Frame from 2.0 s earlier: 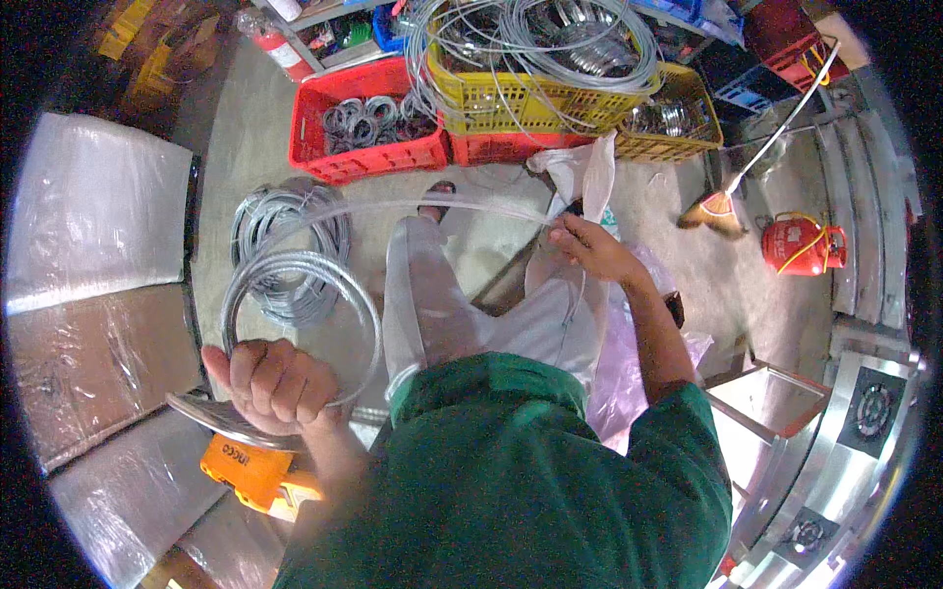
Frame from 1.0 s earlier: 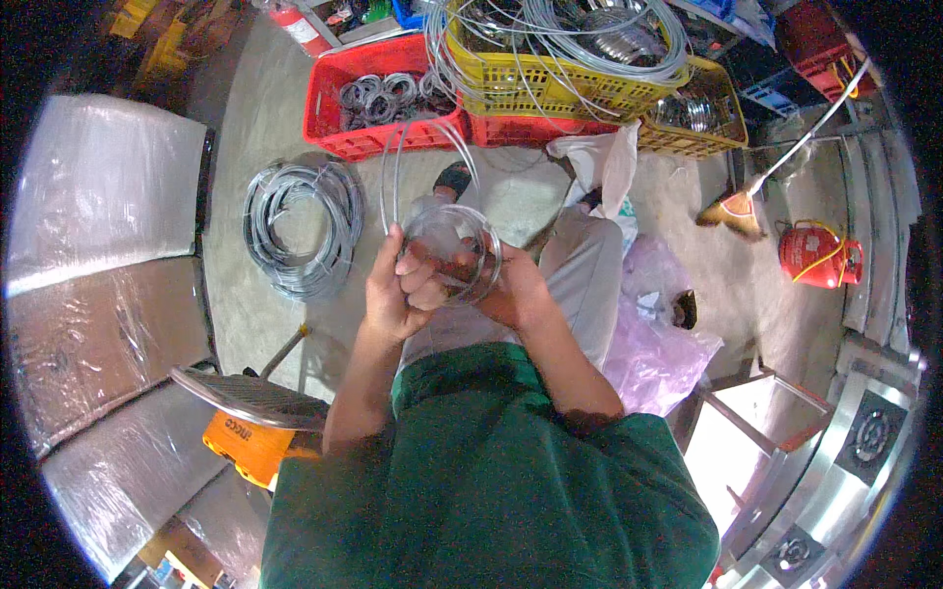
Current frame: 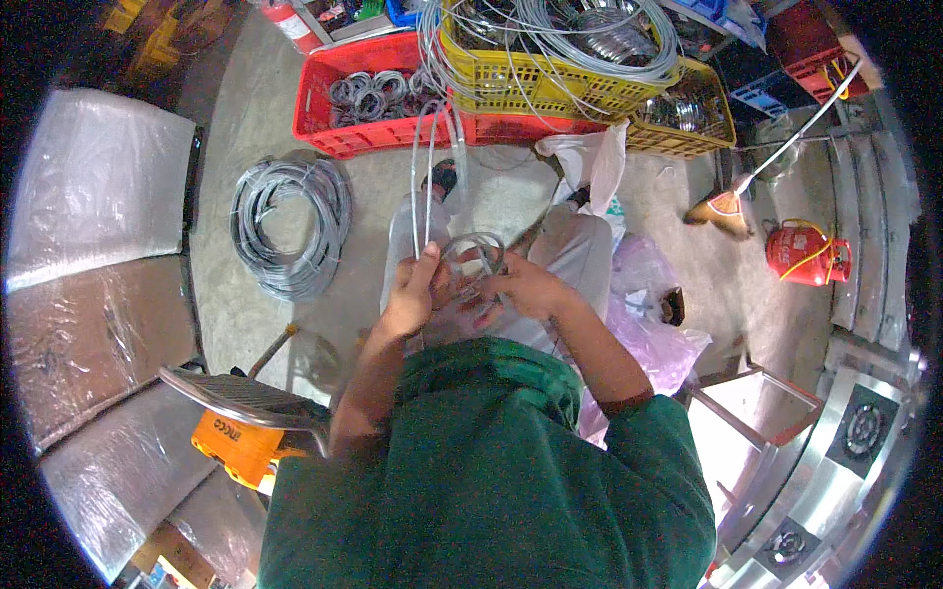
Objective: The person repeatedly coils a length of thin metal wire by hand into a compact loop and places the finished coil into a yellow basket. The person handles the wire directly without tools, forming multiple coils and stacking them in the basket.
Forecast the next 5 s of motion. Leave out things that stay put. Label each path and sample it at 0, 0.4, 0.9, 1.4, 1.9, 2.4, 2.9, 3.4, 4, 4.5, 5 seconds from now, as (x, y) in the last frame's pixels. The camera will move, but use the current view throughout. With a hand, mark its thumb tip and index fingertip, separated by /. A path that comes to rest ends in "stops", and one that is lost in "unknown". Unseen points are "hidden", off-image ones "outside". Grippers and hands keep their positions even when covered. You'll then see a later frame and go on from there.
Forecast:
small silver wire coil: (466, 265) (317, 221) (407, 231) (452, 230) (360, 213) (302, 172) (416, 194) (459, 208) (451, 214) (496, 282) (494, 273)
left hand: (431, 239)/(437, 283) (259, 214)/(273, 253) (308, 223)/(324, 278) (383, 215)/(398, 262) (308, 205)/(326, 244) (216, 203)/(234, 240) (308, 196)/(320, 250) (387, 188)/(413, 212) (459, 215)/(467, 225) (454, 267)/(478, 251) (467, 228)/(476, 248)
right hand: (476, 288)/(463, 271) (625, 249)/(616, 252) (596, 207)/(575, 207) (506, 231)/(481, 249) (521, 295)/(504, 285) (563, 281)/(568, 271) (538, 180)/(518, 169) (469, 210)/(431, 201) (441, 252)/(442, 241) (596, 148)/(565, 193) (600, 203)/(582, 220)

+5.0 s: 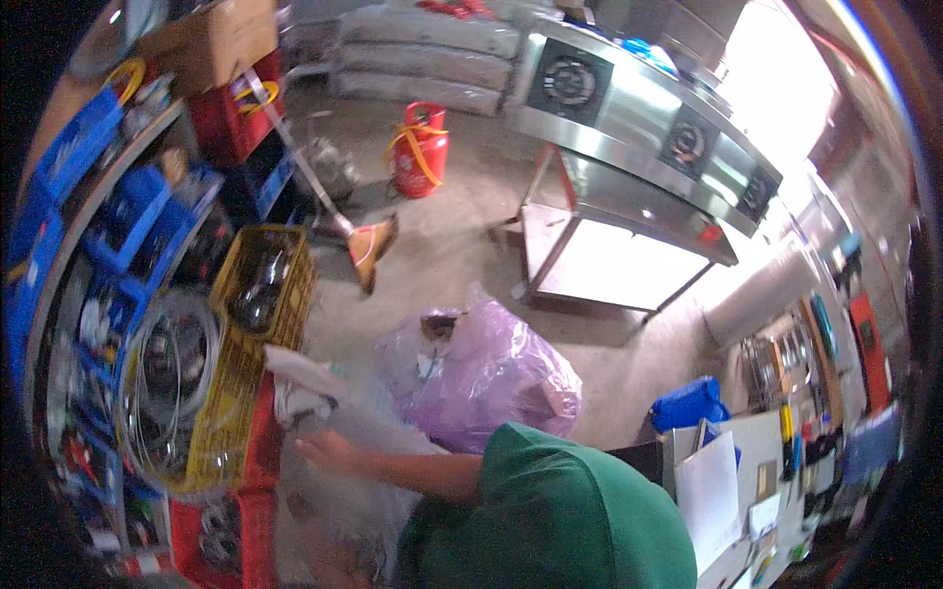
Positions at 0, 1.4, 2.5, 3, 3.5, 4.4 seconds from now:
small silver wire coil: (342, 533) (324, 463) (380, 527) (393, 544) (356, 558) (308, 528)
left hand: (305, 544)/(318, 544) (339, 449)/(327, 454) (362, 526)/(375, 521) (392, 534)/(394, 532) (304, 572)/(335, 577) (283, 542)/(303, 539)
right hand: (296, 440)/(313, 451) (330, 338)/(335, 357) (279, 326)/(301, 361) (253, 322)/(283, 359) (324, 396)/(317, 412) (326, 512)/(327, 527)

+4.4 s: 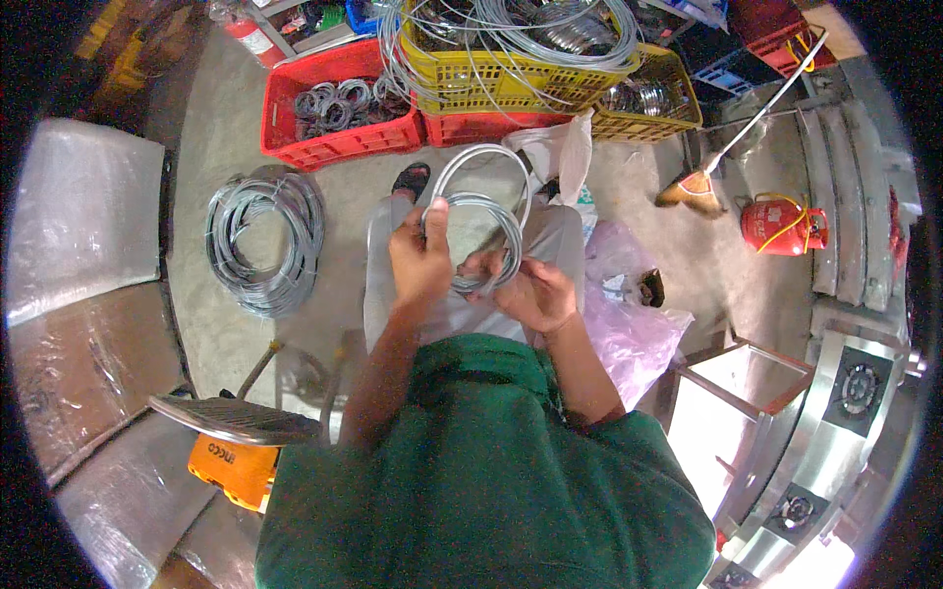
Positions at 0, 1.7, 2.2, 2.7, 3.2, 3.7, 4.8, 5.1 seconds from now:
small silver wire coil: (477, 236) (471, 215) (481, 193) (471, 189) (467, 199) (453, 206) (428, 283) (450, 266)
left hand: (438, 203)/(445, 224) (389, 209)/(421, 245) (404, 219)/(450, 213) (431, 228)/(462, 229) (436, 274)/(441, 247) (430, 253)/(432, 240) (356, 232)/(436, 252) (389, 259)/(410, 233)
right hand: (522, 263)/(494, 263) (511, 246)/(484, 249) (527, 220)/(497, 220) (513, 200)/(494, 207) (506, 204)/(491, 217) (498, 211)/(487, 218) (466, 252)/(469, 242) (486, 244)/(491, 231)

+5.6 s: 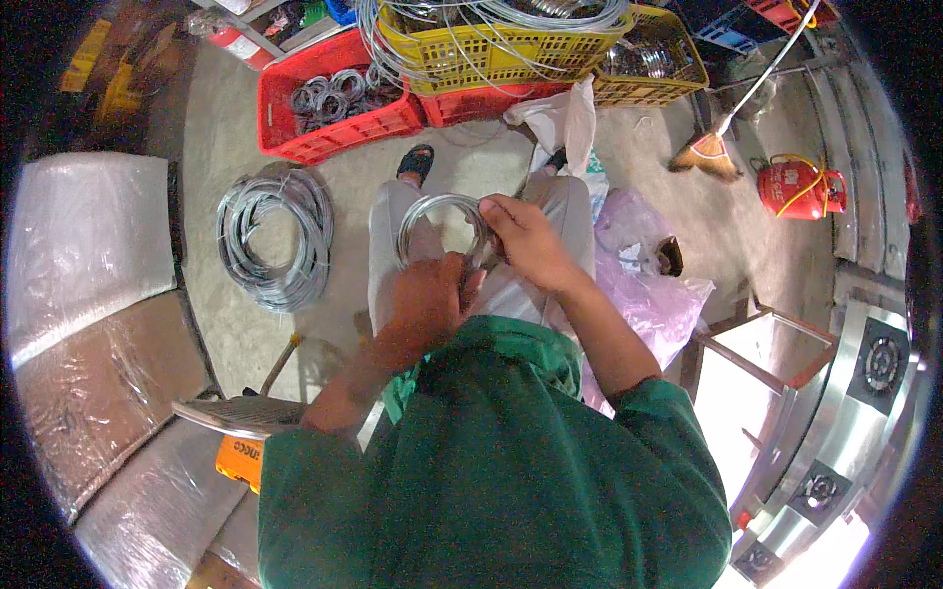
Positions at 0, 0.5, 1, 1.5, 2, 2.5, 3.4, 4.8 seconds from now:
small silver wire coil: (443, 236) (474, 248) (471, 248) (468, 247) (479, 245) (464, 251) (475, 308) (478, 315)
left hand: (477, 277)/(456, 273) (462, 264)/(454, 280) (469, 256)/(453, 234) (463, 277)/(439, 250) (465, 266)/(446, 235) (455, 265)/(451, 265) (445, 318)/(428, 299) (439, 335)/(432, 320)
right hand: (484, 204)/(484, 221) (501, 231)/(502, 249) (493, 248)/(484, 245) (494, 244)/(487, 239) (497, 253)/(493, 246) (504, 288)/(499, 282) (468, 330)/(469, 327) (450, 346)/(450, 334)

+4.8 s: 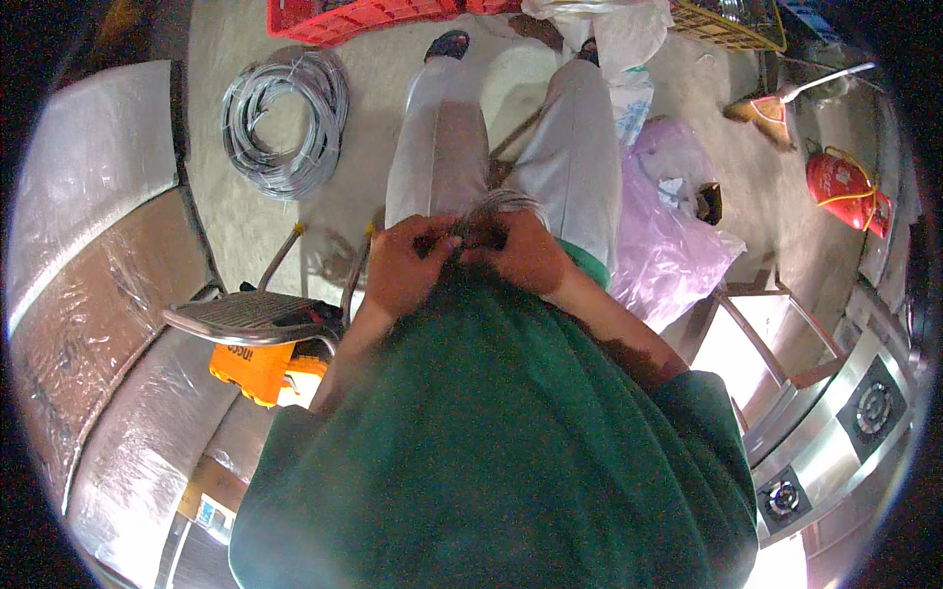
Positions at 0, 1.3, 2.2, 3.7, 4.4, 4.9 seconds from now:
small silver wire coil: (502, 224) (484, 223) (473, 198) (473, 231) (480, 233) (484, 236)
left hand: (452, 242)/(447, 223) (448, 255)/(432, 253) (428, 229)/(419, 211) (431, 241)/(416, 229) (437, 232)/(424, 227) (243, 298)/(242, 153)
right hand: (464, 256)/(466, 241) (459, 250)/(459, 242) (447, 220)/(452, 194) (442, 233)/(437, 203) (440, 235)/(456, 201) (443, 242)/(454, 201)

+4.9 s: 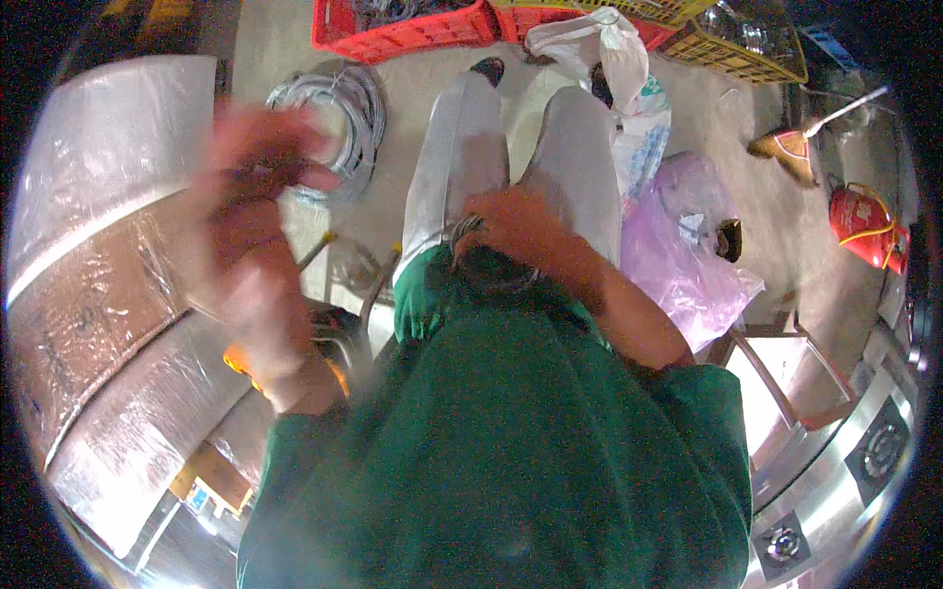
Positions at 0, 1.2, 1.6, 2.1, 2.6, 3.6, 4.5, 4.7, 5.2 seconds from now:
small silver wire coil: (498, 253) (508, 249) (506, 250) (499, 251) (497, 251) (495, 250) (496, 258) (489, 256) (477, 255)
left hand: (265, 255)/(281, 143) (192, 467)/(168, 418) (173, 370)/(168, 323) (454, 246)/(455, 228) (456, 241)/(450, 239) (463, 244)/(450, 236) (462, 254)/(446, 248) (465, 254)/(449, 247) (456, 258)/(439, 253)
right hand: (458, 255)/(473, 218) (477, 237)/(497, 206) (473, 240)/(496, 208) (482, 240)/(499, 212) (484, 237)/(487, 200) (483, 236)/(467, 219) (480, 242)/(480, 226) (479, 246)/(475, 212) (462, 251)/(476, 206)

